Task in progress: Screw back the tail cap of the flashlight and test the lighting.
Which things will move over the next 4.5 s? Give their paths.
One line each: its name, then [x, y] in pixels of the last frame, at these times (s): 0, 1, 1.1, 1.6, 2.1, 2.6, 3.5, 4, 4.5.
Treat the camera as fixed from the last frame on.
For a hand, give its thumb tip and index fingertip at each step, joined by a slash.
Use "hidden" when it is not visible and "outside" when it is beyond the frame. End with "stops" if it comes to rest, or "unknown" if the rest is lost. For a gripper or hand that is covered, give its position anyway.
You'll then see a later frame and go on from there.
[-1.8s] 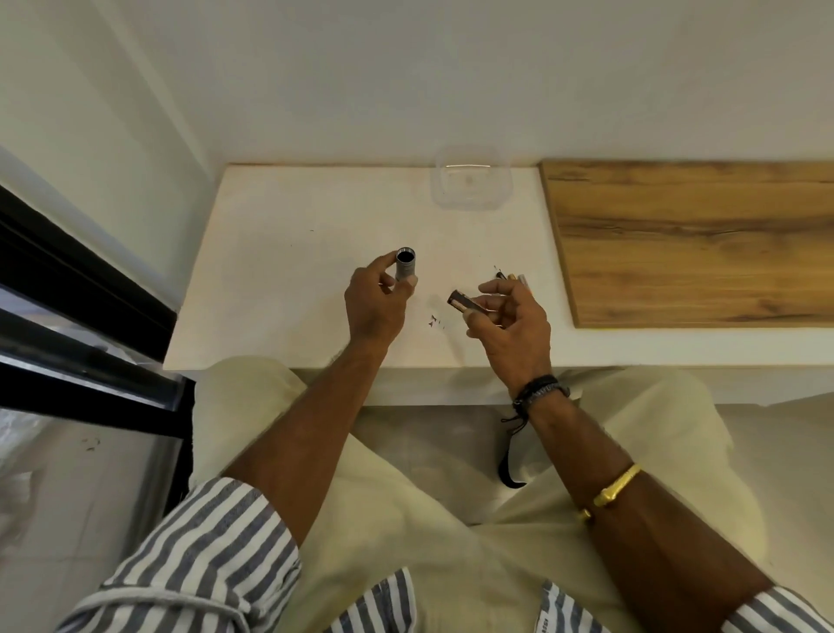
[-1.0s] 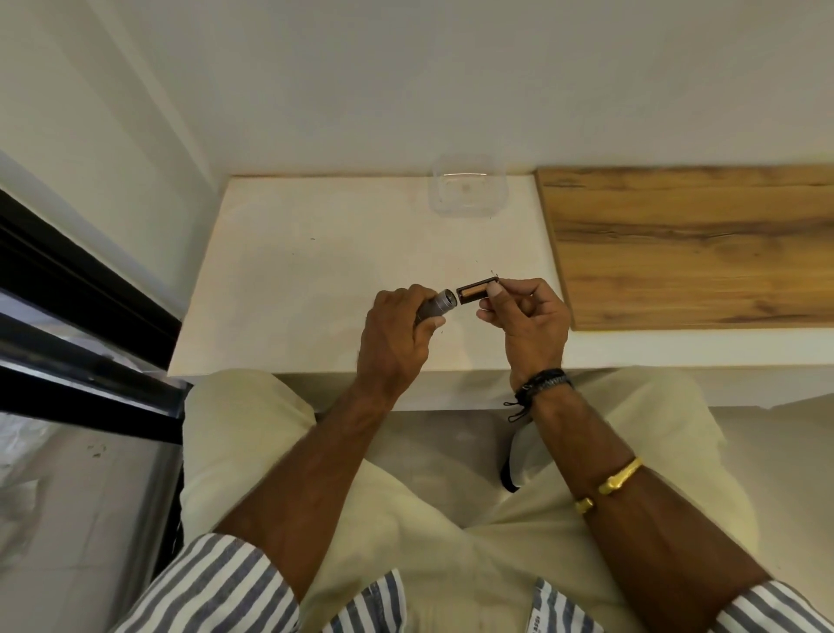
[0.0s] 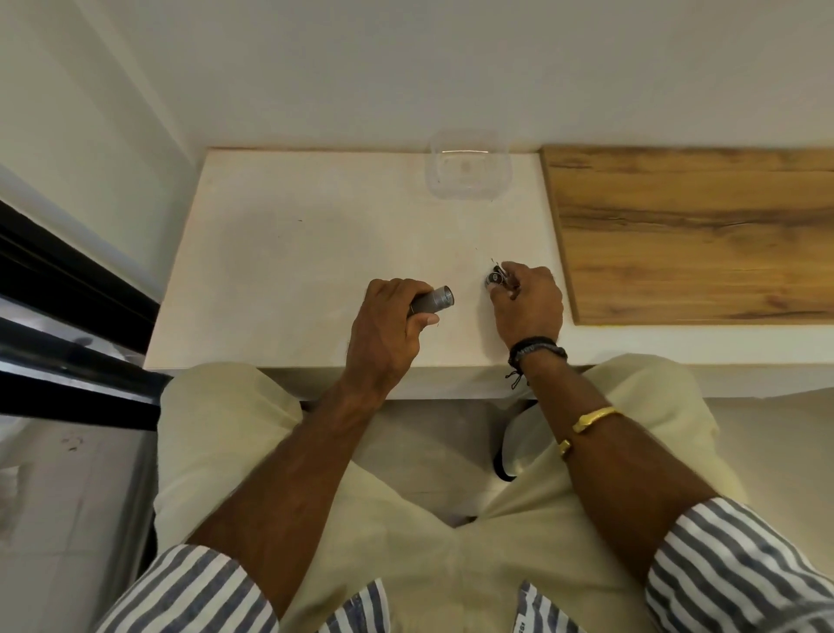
silver flashlight body: [421, 304] [425, 309] [425, 311] [428, 315] [424, 313] [427, 317] [436, 323] [434, 320] [430, 319]
flashlight tail cap: [496, 278] [459, 304] [459, 307] [461, 315] [460, 310] [460, 314] [469, 321] [467, 320] [463, 315]
left hand: [430, 313]/[425, 294] [428, 318]/[429, 295] [426, 317]/[431, 295] [431, 324]/[435, 301] [430, 323]/[431, 299] [428, 326]/[432, 304] [441, 331]/[443, 309] [438, 328]/[441, 306] [432, 327]/[435, 305]
right hand: [496, 283]/[502, 268] [460, 313]/[455, 289] [462, 316]/[454, 291] [459, 295]/[460, 323] [460, 305]/[458, 302] [460, 314]/[458, 298] [469, 294]/[472, 333] [469, 295]/[472, 337] [465, 309]/[463, 313]

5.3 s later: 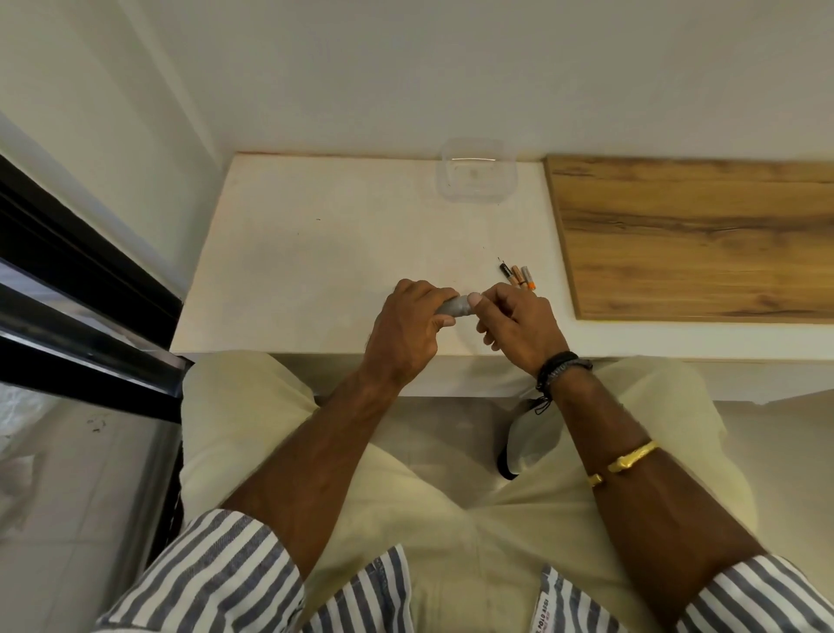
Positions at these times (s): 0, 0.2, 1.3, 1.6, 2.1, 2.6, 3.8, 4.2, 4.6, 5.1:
silver flashlight body: [443, 308] [442, 305] [450, 302] [487, 301] [496, 301] [494, 300] [483, 291] [500, 256] [503, 276] [501, 251]
flashlight tail cap: [470, 304] [472, 299] [469, 289] [518, 283] [538, 294] [533, 290] [517, 270] [518, 270] [537, 261] [539, 265]
left hand: [446, 314]/[451, 296] [441, 310]/[447, 293] [457, 310]/[450, 288] [426, 275]/[429, 272] [361, 261]/[408, 267] [355, 255]/[407, 265] [348, 258]/[396, 268] [331, 260]/[374, 263] [327, 258]/[370, 263] [334, 258]/[380, 262]
right hand: [474, 294]/[477, 312] [475, 287]/[480, 319] [468, 290]/[461, 292] [514, 276]/[498, 276] [533, 289]/[519, 283] [530, 285]/[512, 283] [479, 279]/[483, 272] [486, 268]/[502, 245] [502, 269]/[505, 260] [504, 256]/[512, 240]

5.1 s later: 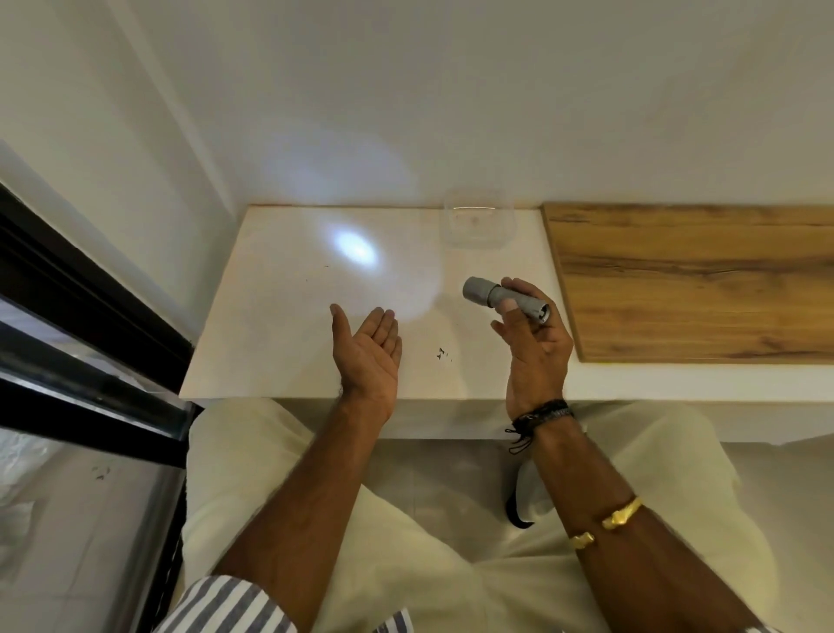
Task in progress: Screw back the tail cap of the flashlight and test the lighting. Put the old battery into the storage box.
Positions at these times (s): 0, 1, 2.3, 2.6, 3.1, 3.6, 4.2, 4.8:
silver flashlight body: [503, 299] [520, 343] [451, 331] [433, 311] [411, 244] [402, 201] [399, 195] [397, 190]
flashlight tail cap: [540, 312] [559, 335] [462, 321] [439, 297] [414, 223] [400, 180] [399, 177] [397, 171]
left hand: [342, 306]/[386, 308] [371, 309]/[419, 321] [450, 349]/[439, 337] [435, 326]/[425, 312] [406, 261]/[403, 245] [396, 216]/[396, 208] [394, 209]/[395, 201] [393, 202]/[391, 196]
right hand: [506, 304]/[513, 288] [556, 329]/[534, 327] [435, 331]/[449, 313] [429, 322]/[440, 294] [409, 248]/[417, 227] [399, 204]/[404, 186] [396, 200]/[403, 184] [396, 199]/[404, 178]

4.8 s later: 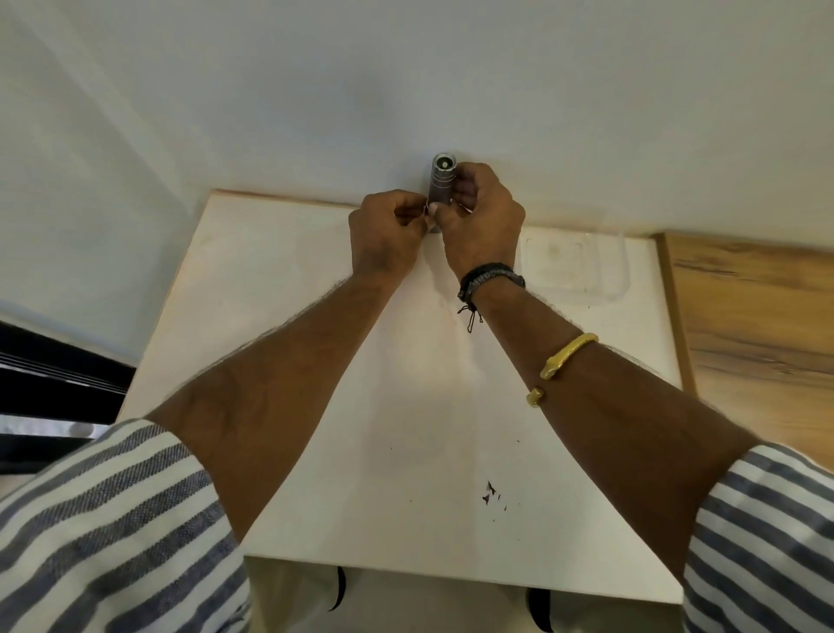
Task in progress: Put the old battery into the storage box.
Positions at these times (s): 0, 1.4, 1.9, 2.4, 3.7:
black and copper battery: hidden [634, 471] [611, 468] [599, 445] [563, 266]
pair of orange and silver batteries: [635, 457] [635, 457] [630, 450] [623, 434] [578, 246]
left hand: [431, 212]/[428, 201] [604, 454]/[612, 427] [584, 443]/[586, 435] [572, 421]/[574, 418] [533, 246]/[532, 243]
right hand: [436, 211]/[453, 175] [659, 463]/[667, 450] [614, 449]/[629, 439] [623, 429]/[619, 426] [610, 243]/[590, 229]

